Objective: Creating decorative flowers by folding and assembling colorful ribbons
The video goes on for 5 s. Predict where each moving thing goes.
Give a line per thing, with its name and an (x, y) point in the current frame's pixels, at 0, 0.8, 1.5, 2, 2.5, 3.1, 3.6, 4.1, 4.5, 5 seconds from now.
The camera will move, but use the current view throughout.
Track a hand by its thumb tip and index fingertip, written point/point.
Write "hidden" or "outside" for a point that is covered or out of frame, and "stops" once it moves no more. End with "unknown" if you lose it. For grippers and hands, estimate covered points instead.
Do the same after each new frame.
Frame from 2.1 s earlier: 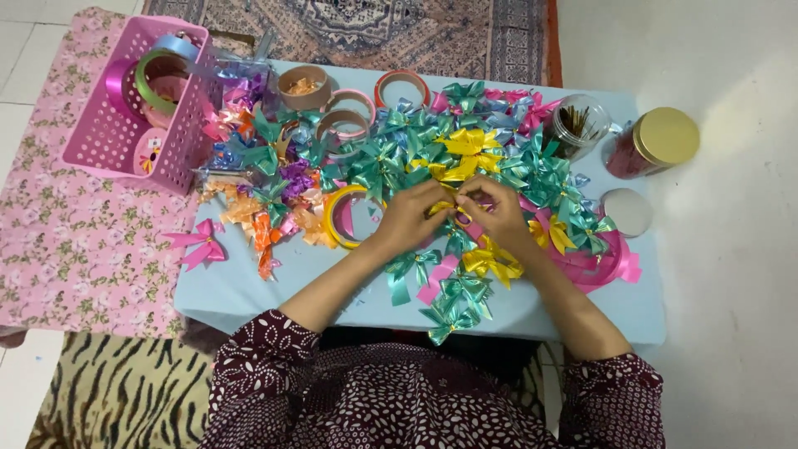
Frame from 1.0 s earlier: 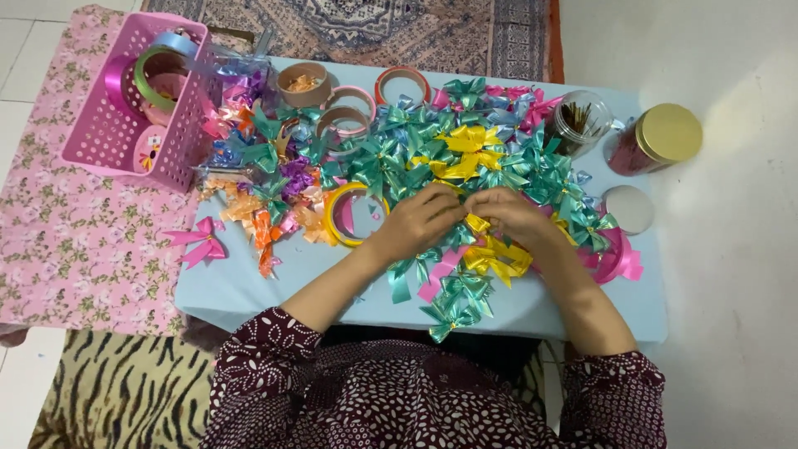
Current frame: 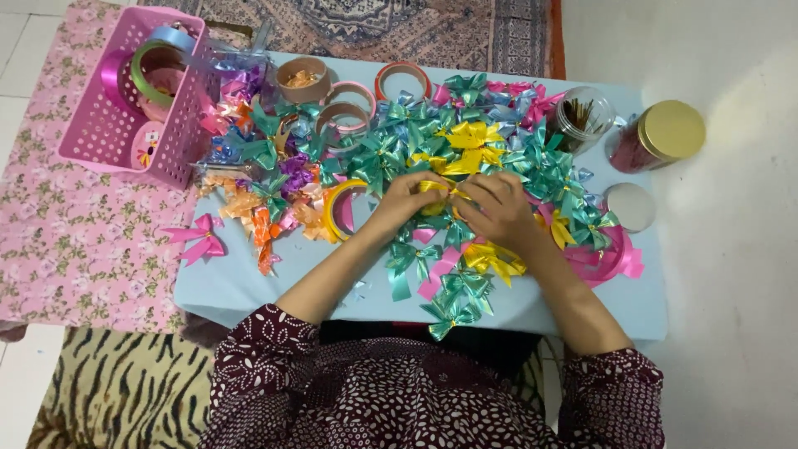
right hand: (457, 196)/(452, 196) (454, 204)/(452, 201) (457, 193)/(458, 194) (453, 193)/(454, 190) (471, 188)/(469, 176) (465, 188)/(468, 178) (453, 205)/(458, 197) (448, 213)/(450, 200) (456, 218)/(458, 214) (460, 216)/(463, 213)

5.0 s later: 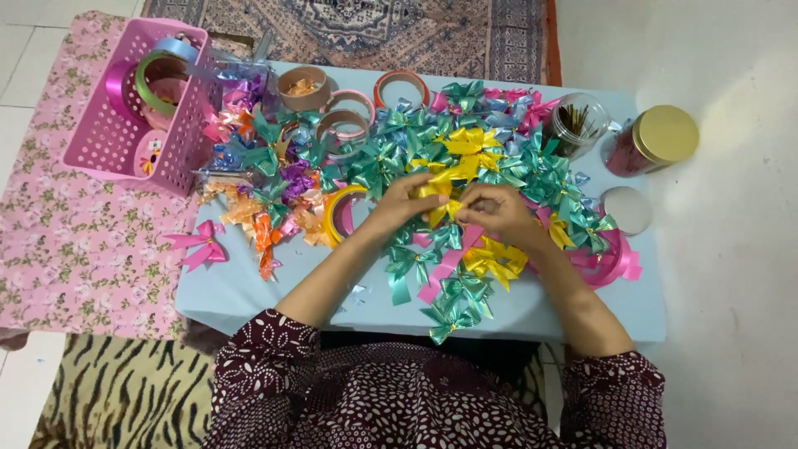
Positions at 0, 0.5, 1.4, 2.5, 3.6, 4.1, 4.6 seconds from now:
yellow ribbon bow: (443, 200) (449, 181) (449, 186) (448, 197) (440, 195) (454, 185) (449, 187)
left hand: (443, 200)/(443, 181) (441, 183)/(430, 183) (449, 196)/(447, 197) (448, 199)/(445, 197) (445, 189)/(421, 146) (448, 195)/(445, 177) (448, 201)/(446, 186)
right hand: (459, 216)/(462, 213) (463, 197)/(467, 190) (458, 207)/(459, 195) (459, 201)/(460, 199) (457, 213)/(460, 211) (467, 198)/(470, 194) (453, 210)/(458, 203)

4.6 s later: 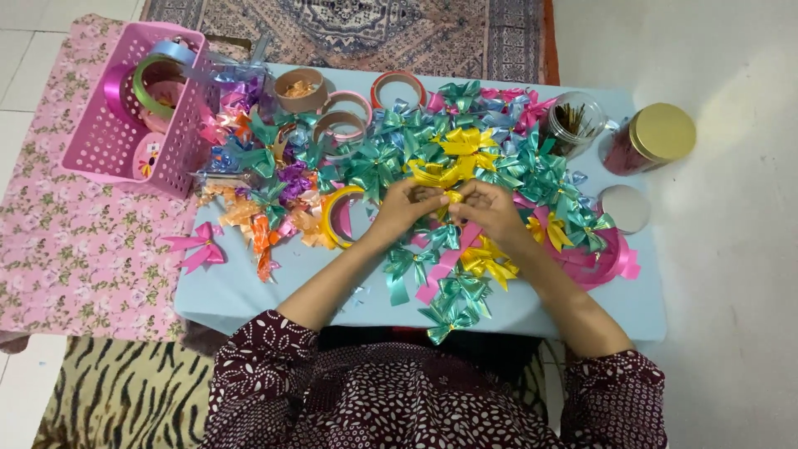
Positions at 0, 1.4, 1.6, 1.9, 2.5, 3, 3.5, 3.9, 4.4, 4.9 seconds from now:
yellow ribbon bow: (446, 187) (438, 203) (438, 200) (436, 197) (439, 198) (438, 199) (441, 207) (442, 199) (441, 201) (444, 185)
left hand: (445, 202)/(443, 187) (443, 203)/(440, 203) (444, 202)/(441, 193) (440, 199)/(440, 185) (444, 204)/(443, 191) (446, 208)/(445, 193) (444, 211)/(446, 203) (447, 206)/(444, 198) (448, 210)/(444, 203) (430, 177)/(400, 172)
right hand: (450, 211)/(455, 204) (450, 217)/(461, 216) (450, 214)/(460, 214) (449, 216)/(457, 213) (452, 210)/(456, 212) (452, 213)/(461, 218) (455, 221)/(465, 227) (456, 209)/(458, 214) (454, 220)/(455, 221) (454, 201)/(456, 196)

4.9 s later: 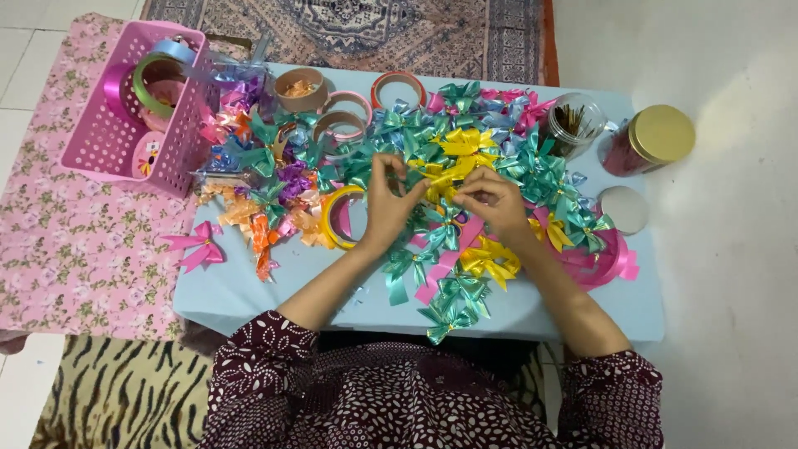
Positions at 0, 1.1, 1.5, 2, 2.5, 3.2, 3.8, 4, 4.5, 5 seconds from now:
yellow ribbon bow: (445, 183) (449, 181) (450, 180) (450, 178) (445, 182) (447, 185) (445, 184) (446, 184) (448, 193) (451, 206)
left hand: (430, 176)/(401, 171) (446, 194)/(441, 193) (448, 195)/(446, 194) (443, 184)/(441, 165) (441, 197)/(439, 186) (445, 203)/(439, 184) (442, 202)/(434, 177) (448, 197)/(434, 149) (443, 190)/(439, 177) (445, 203)/(445, 193)
right hand: (455, 200)/(457, 195) (452, 199)/(460, 202) (456, 197)/(461, 199) (466, 193)/(461, 196) (456, 203)/(453, 198) (450, 206)/(460, 197) (453, 199)/(455, 187) (452, 199)/(459, 187) (448, 208)/(458, 167) (454, 202)/(462, 177)

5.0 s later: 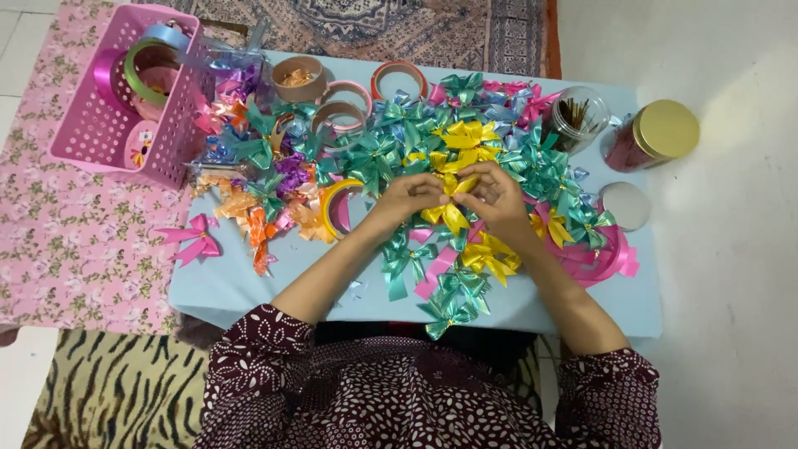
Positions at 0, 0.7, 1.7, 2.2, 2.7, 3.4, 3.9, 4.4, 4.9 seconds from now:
yellow ribbon bow: (451, 203) (453, 196) (454, 200) (455, 200) (452, 199) (437, 183) (440, 188) (443, 182) (441, 181)
left hand: (445, 200)/(445, 190) (451, 198)/(448, 181) (453, 206)/(452, 187) (454, 206)/(446, 189) (451, 204)/(445, 188) (438, 184)/(430, 179) (441, 196)/(438, 190) (440, 190)/(432, 182) (439, 184)/(435, 180)
right hand: (454, 199)/(462, 174) (462, 192)/(462, 167) (464, 188)/(474, 190) (461, 179)/(475, 187) (460, 179)/(468, 183) (437, 209)/(441, 203) (436, 217)/(438, 214) (440, 210)/(453, 211) (436, 213)/(441, 214)

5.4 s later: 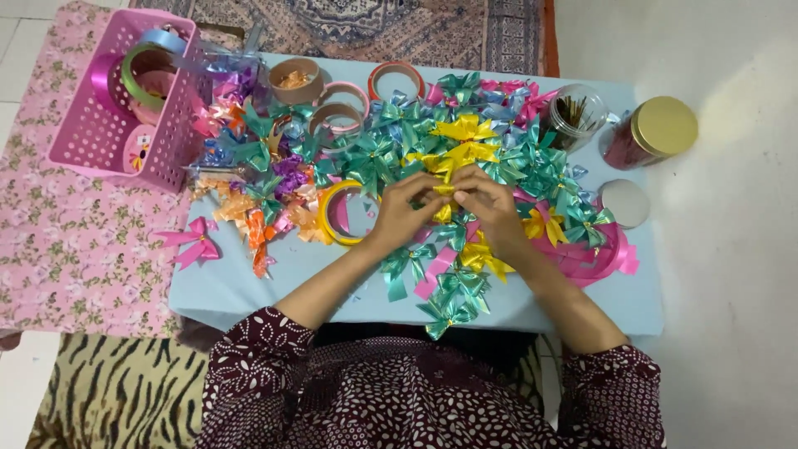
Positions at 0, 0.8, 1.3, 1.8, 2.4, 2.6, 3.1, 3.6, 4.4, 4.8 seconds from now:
yellow ribbon bow: (444, 190) (450, 199) (449, 202) (449, 200) (450, 199) (451, 201) (453, 209) (452, 212) (444, 202) (444, 196)
left hand: (446, 198)/(447, 188) (441, 197)/(448, 199) (439, 200)/(445, 200) (444, 204)/(449, 195) (445, 201)/(448, 194) (447, 206)/(448, 197) (448, 211)/(446, 206) (447, 218)/(446, 217) (441, 198)/(437, 189) (438, 197)/(433, 186)

